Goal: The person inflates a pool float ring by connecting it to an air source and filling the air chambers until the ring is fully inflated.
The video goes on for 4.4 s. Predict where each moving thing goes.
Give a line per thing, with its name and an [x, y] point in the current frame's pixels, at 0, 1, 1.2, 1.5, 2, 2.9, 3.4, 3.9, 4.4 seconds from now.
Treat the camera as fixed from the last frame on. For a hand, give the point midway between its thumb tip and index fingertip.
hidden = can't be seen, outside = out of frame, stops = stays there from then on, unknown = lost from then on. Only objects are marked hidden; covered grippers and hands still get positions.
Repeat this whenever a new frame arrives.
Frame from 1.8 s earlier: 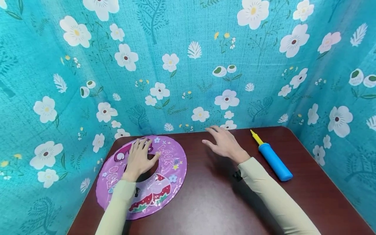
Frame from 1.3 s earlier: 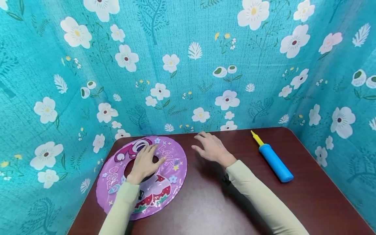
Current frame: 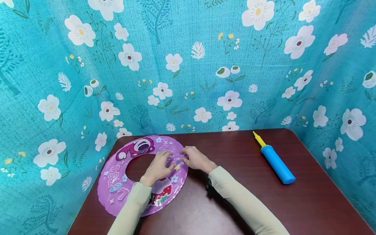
right hand: [183, 156] [179, 162] [179, 161] [179, 161] [180, 161] [181, 159] [184, 159] [193, 153] [214, 147]

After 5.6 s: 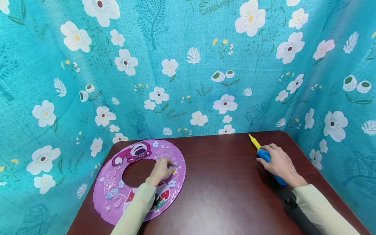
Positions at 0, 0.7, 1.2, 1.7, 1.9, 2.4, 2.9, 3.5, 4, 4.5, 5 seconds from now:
blue and yellow hand pump: [271, 162] [270, 162] [269, 161] [269, 158] [269, 156] [267, 155] [259, 154] [243, 156] [234, 155] [224, 155] [218, 156]
right hand: [263, 153] [269, 155] [269, 156] [270, 156] [270, 154] [266, 153] [255, 153] [240, 157] [230, 157] [221, 158] [216, 159]

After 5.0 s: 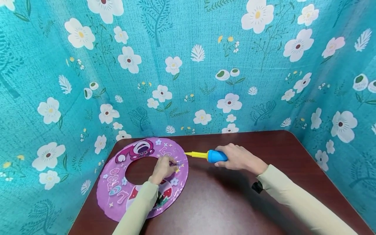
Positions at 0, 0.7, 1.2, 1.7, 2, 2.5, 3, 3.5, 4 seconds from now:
blue and yellow hand pump: [222, 156] [213, 159] [209, 160] [206, 157] [204, 155] [201, 153] stops
right hand: [219, 159] [210, 162] [207, 164] [207, 162] [207, 159] [204, 156] stops

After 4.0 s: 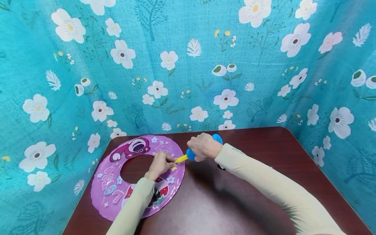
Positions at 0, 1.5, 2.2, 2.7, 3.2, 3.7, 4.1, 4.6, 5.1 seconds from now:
blue and yellow hand pump: [198, 150] [206, 151] [209, 154] [222, 148] [217, 148] [208, 151] [222, 141] [205, 150] [221, 147]
left hand: [178, 163] [193, 157] [196, 158] stops
right hand: [200, 154] [213, 152] [213, 155] [229, 148] [223, 149] [213, 152] [230, 140] [209, 151] [228, 148]

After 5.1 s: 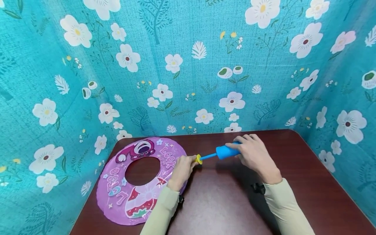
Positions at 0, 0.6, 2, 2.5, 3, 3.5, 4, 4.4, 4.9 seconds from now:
blue and yellow hand pump: [227, 151] [214, 157] [221, 155] [218, 157] [219, 156] [219, 155] [220, 154] [221, 155] [217, 156]
right hand: [234, 152] [217, 158] [227, 156] [223, 158] [225, 157] [225, 156] [226, 156] [227, 156] [223, 158]

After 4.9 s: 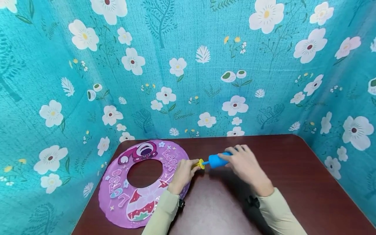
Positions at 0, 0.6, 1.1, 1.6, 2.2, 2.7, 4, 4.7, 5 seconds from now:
blue and yellow hand pump: [220, 160] [225, 159] [224, 158] [224, 157] [230, 155] [217, 160] [230, 153] [222, 156] [232, 151]
right hand: [225, 161] [230, 160] [229, 159] [229, 159] [237, 158] [220, 162] [239, 154] [228, 158] [240, 152]

